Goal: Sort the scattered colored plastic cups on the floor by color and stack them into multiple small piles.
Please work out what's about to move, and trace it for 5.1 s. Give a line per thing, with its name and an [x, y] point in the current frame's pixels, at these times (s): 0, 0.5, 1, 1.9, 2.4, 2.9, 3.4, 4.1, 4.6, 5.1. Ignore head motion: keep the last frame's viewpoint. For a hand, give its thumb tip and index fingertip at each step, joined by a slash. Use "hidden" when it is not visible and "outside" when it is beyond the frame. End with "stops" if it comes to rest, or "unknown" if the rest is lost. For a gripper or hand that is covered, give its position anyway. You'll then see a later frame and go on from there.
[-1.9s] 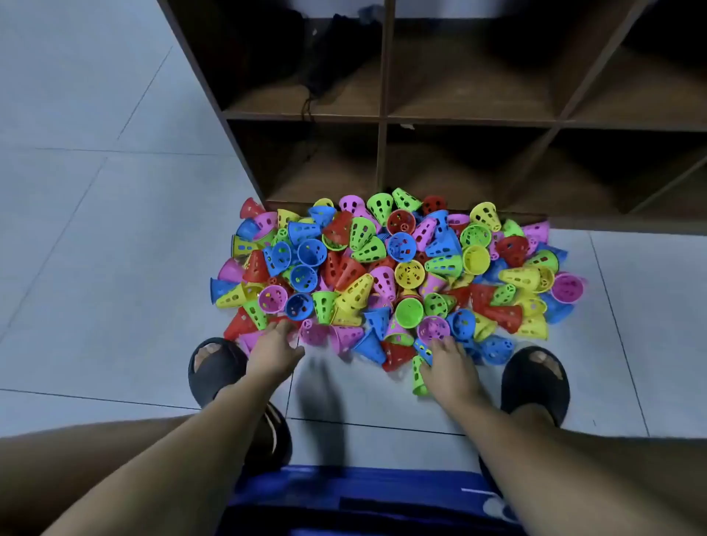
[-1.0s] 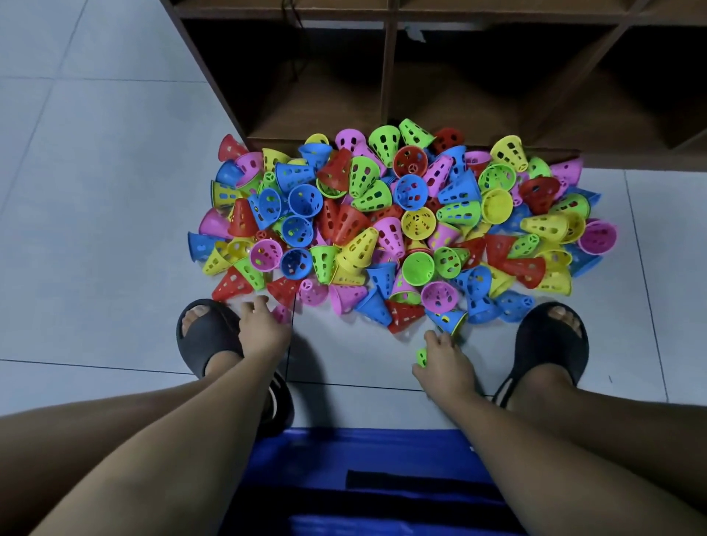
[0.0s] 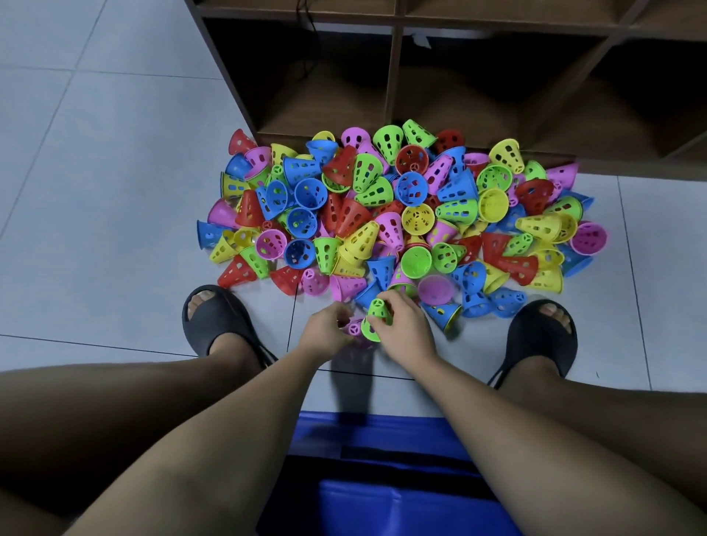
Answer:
green plastic cup: [376, 318] [359, 331] [358, 335] [358, 335] hidden hidden hidden hidden hidden hidden
pink plastic cup: [314, 281] [314, 281] [315, 300] [344, 307] [353, 327] hidden hidden hidden hidden hidden
blue plastic cup: [442, 316] [442, 316] [433, 308] [410, 293] [368, 310] [356, 335] [356, 335] [356, 335] [356, 335] hidden
yellow plastic cup: hidden hidden hidden [413, 331] [416, 337] [419, 343] [422, 349] [373, 348] [376, 352] [390, 319]
red plastic cup: [286, 280] [286, 280] [286, 280] [286, 280] [286, 280] [294, 276] [302, 303] [313, 339] [344, 321] [355, 313]
red plastic cup: [400, 305] [400, 305] [400, 305] [400, 305] [396, 312] [390, 321] [401, 306] stops
left hand: [365, 346]/[350, 324] [317, 288]/[309, 274] [311, 302]/[309, 289] [346, 304]/[331, 293] [368, 339]/[350, 310] [307, 287]/[287, 268] [305, 317]/[297, 295] [313, 345]/[300, 331] [351, 339]/[340, 314] [370, 315]/[353, 298]
right hand: [370, 319]/[377, 304] [361, 328]/[366, 316] [436, 332]/[449, 312] [400, 304]/[416, 290] [363, 320]/[377, 303] [397, 331]/[403, 321] [425, 356]/[428, 342] [381, 353]/[391, 329] [371, 360]/[375, 339] [386, 319]/[399, 308]

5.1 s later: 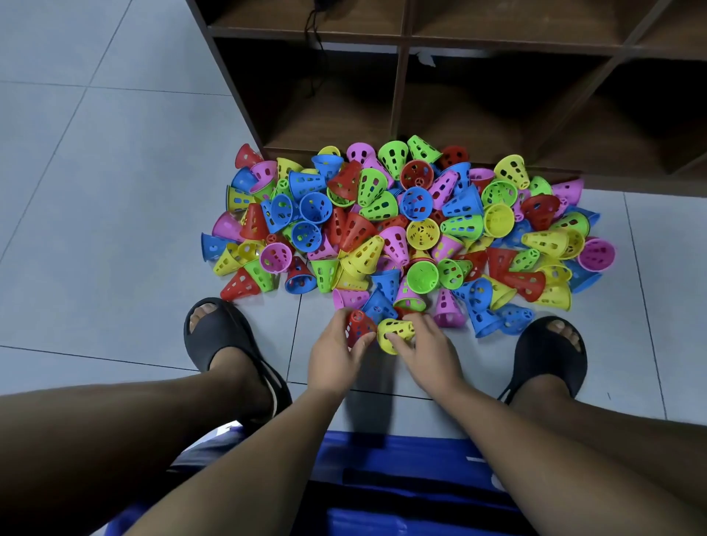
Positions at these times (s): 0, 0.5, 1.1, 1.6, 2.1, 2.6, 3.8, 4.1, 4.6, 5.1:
yellow plastic cup: [394, 335] [405, 326] [372, 345] [362, 333] [363, 334] [363, 334] hidden hidden hidden hidden
red plastic cup: [359, 328] [368, 335] [352, 353] hidden hidden hidden hidden hidden hidden hidden
pink plastic cup: [349, 300] [349, 300] [349, 300] [349, 300] [350, 299] [338, 314] [366, 332] hidden hidden hidden
red plastic cup: [407, 324] [407, 324] [407, 324] [407, 324] [398, 314] [408, 326] [388, 330] [382, 323] [369, 323] [366, 334]
left hand: [374, 331]/[357, 313] [382, 340]/[363, 317] [368, 371]/[345, 343] [348, 334]/[332, 315] [353, 307]/[346, 288] [344, 323]/[329, 303] [388, 352]/[370, 315] [400, 337]/[383, 295] [377, 339]/[357, 310] [386, 346]/[360, 315]
right hand: [390, 335]/[404, 324] [400, 318]/[415, 311] [367, 346]/[378, 331] [361, 343]/[369, 323] [395, 328]/[400, 311] [411, 349]/[421, 318] [388, 303]/[400, 326] [383, 301]/[394, 322] [409, 278]/[402, 291] [426, 311]/[437, 306]

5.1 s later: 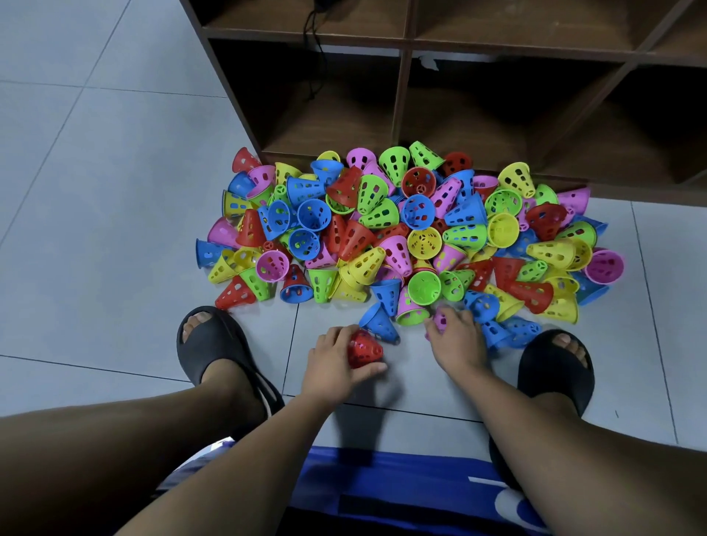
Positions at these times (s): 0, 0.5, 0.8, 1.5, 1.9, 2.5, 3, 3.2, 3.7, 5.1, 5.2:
pink plastic cup: [439, 323] [415, 343] [404, 338] [365, 333] [361, 350] hidden hidden hidden hidden hidden hidden
nested red and blue cups: [296, 286] [301, 288] [301, 300] [309, 317] [334, 306] [359, 340] [362, 348] [362, 348] hidden hidden hidden
blue plastic cup: [494, 334] [494, 334] [494, 334] [494, 334] [494, 334] [476, 332] [414, 332] [387, 321] [359, 349] [362, 356] [362, 356]
pink plastic cup: [272, 265] [272, 265] [272, 265] [272, 265] [272, 265] [272, 265] [272, 265] [272, 265] [271, 267] [357, 328] [357, 334]
blue plastic cup: [482, 306] [482, 306] [482, 306] [482, 306] [482, 306] [482, 306] [482, 306] [482, 306] [482, 306] [434, 329] [428, 332]
yellow plastic cup: [348, 291] [348, 291] [348, 291] [348, 291] [348, 291] [348, 291] [348, 291] [348, 291] [348, 291] [336, 310] [334, 315]
left hand: [386, 362]/[358, 327] [318, 307]/[305, 285] [313, 312]/[295, 296] [319, 312]/[290, 318] [351, 315]/[319, 295] [375, 354]/[351, 318] [358, 324]/[330, 303] [329, 301]/[306, 290] [296, 303]/[287, 282] [338, 312]/[344, 310] [338, 317]/[344, 316]
right hand: [427, 324]/[439, 318] [408, 350]/[425, 336] [396, 339]/[406, 344] [358, 341]/[367, 324] [392, 330]/[393, 321] [461, 344]/[485, 336] [401, 346]/[415, 341] [379, 338]/[390, 325] [357, 350]/[364, 328] [436, 319]/[436, 319] [432, 312]/[434, 315]

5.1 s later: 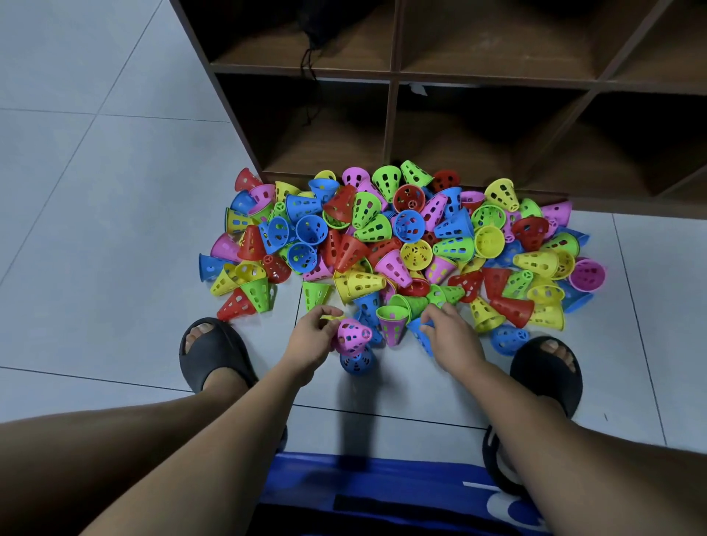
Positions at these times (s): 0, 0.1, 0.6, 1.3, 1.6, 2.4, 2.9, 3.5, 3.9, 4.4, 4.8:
pink plastic cup: [352, 336] [352, 342] [353, 359] hidden hidden hidden hidden hidden hidden hidden hidden
blue plastic cup: [422, 334] [417, 336] [367, 334] [359, 358] [359, 358] [359, 358] [359, 358] hidden hidden hidden hidden
yellow plastic cup: [331, 318] [330, 324] [325, 321] [328, 321] [325, 328] [320, 317] [357, 336] hidden hidden hidden hidden
green plastic cup: [392, 314] [392, 314] [392, 314] [391, 314] [390, 324] [396, 339] [391, 301] [356, 357] stops
pink plastic cup: [393, 330] [393, 330] [392, 330] [391, 329] [391, 336] [378, 350] [398, 378] [398, 378] [398, 378] [350, 415] [343, 414]
green plastic cup: [315, 295] [315, 295] [315, 295] [315, 295] [315, 295] [315, 295] [315, 295] [315, 295] [321, 298] [318, 328] [325, 330]
left hand: [333, 321]/[340, 319] [334, 326]/[339, 325] [336, 341]/[338, 339] [329, 334]/[323, 318] [329, 338]/[318, 326] [328, 334]/[312, 316] [365, 347]/[349, 333] [327, 356]/[323, 329] [322, 315]/[320, 286] [309, 323]/[306, 314] [312, 323]/[312, 328]
right hand: [427, 326]/[428, 327] [423, 319]/[425, 323] [385, 324]/[389, 330] [401, 327]/[402, 328] [398, 335]/[398, 329] [401, 333]/[400, 338] [413, 297]/[408, 304] [383, 351]/[385, 359] [373, 399]/[396, 393] [355, 430]/[373, 415] [344, 423]/[356, 402]

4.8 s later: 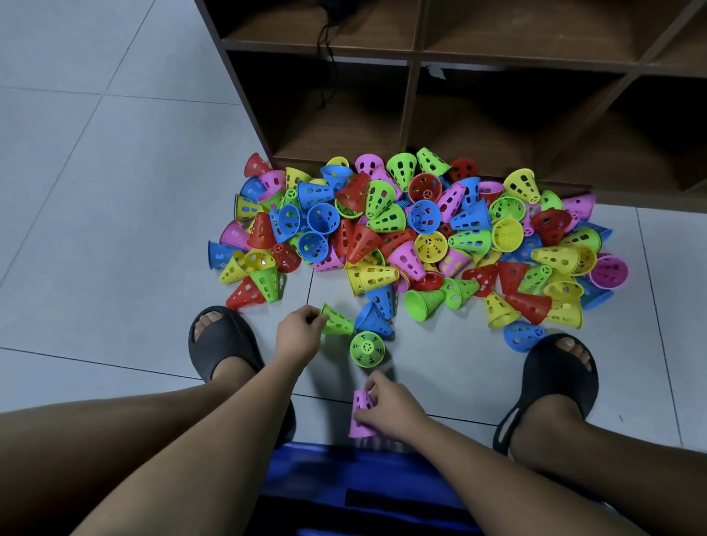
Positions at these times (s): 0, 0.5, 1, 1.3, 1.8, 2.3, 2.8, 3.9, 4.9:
pink plastic cup: [362, 414] [390, 342] [393, 318] [387, 316] [371, 351] [372, 351] [372, 351] [372, 351] hidden
green plastic cup: [336, 322] [352, 309] [359, 323] [365, 346] hidden hidden hidden hidden hidden
blue plastic cup: [373, 320] [373, 320] [373, 320] [373, 320] [373, 320] [377, 321] [355, 319] [367, 314] [367, 356]
green plastic cup: [423, 304] [423, 304] [423, 304] [423, 304] [423, 304] [421, 305] [409, 313] [408, 293] [391, 339]
green plastic cup: hidden hidden hidden hidden hidden hidden hidden [389, 328] [441, 337]
left hand: [323, 314]/[323, 320] [329, 304]/[337, 310] [336, 321]/[344, 333] [343, 334]/[351, 347] [350, 331]/[350, 334] [369, 318]/[370, 323] [345, 320]/[347, 326] [351, 305]/[346, 305] [344, 338]/[344, 340]
right hand: [354, 416]/[367, 396] [381, 337]/[395, 314] [392, 316]/[405, 287] [386, 316]/[400, 286] [381, 337]/[386, 324] [426, 296]/[438, 307] [402, 303]/[412, 313] [392, 294]/[406, 301] [383, 336]/[406, 343]

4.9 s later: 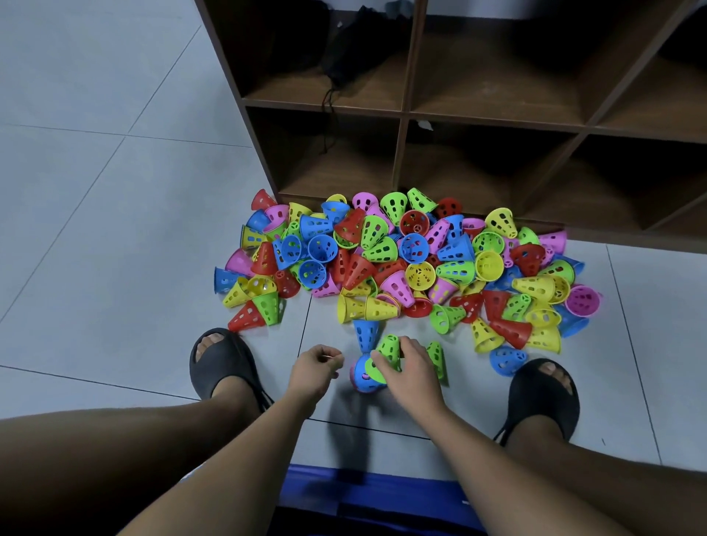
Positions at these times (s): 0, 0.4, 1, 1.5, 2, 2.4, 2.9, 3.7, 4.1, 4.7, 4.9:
green plastic cup: [383, 359] [377, 372] [366, 373] [367, 378] [367, 378] [367, 378] [367, 378] hidden hidden hidden hidden
green plastic cup: [435, 359] [435, 359] [435, 359] [435, 359] [395, 325] [392, 339] [399, 360] [366, 373] stops
green plastic cup: [266, 307] [266, 300] [280, 318] [281, 326] [292, 339] [318, 348] [355, 356] hidden hidden hidden hidden
yellow plastic cup: [350, 308] [350, 308] [350, 308] [350, 308] [350, 308] [350, 308] [350, 308] [350, 308] [353, 308] [333, 331] [322, 336]
blue plastic cup: [366, 335] [366, 335] [366, 335] [366, 335] [366, 335] [366, 335] [366, 335] [366, 335] [366, 335] [370, 332] [374, 322]
left hand: [339, 358]/[339, 361] [291, 316]/[283, 311] [284, 323]/[280, 312] [296, 331]/[274, 305] [303, 351]/[285, 330] [330, 360]/[309, 341] [359, 373]/[346, 349] [350, 384]/[350, 349] [345, 334]/[350, 305] [331, 343]/[322, 319] [320, 345]/[310, 328]
right hand: [376, 355]/[397, 362] [364, 381]/[375, 360] [365, 380]/[377, 361] [399, 359]/[407, 341] [401, 354]/[401, 323] [392, 362]/[405, 341] [395, 377]/[406, 351] [371, 377]/[378, 353] [384, 335]/[373, 316] [380, 329]/[380, 332] [392, 317]/[390, 323]

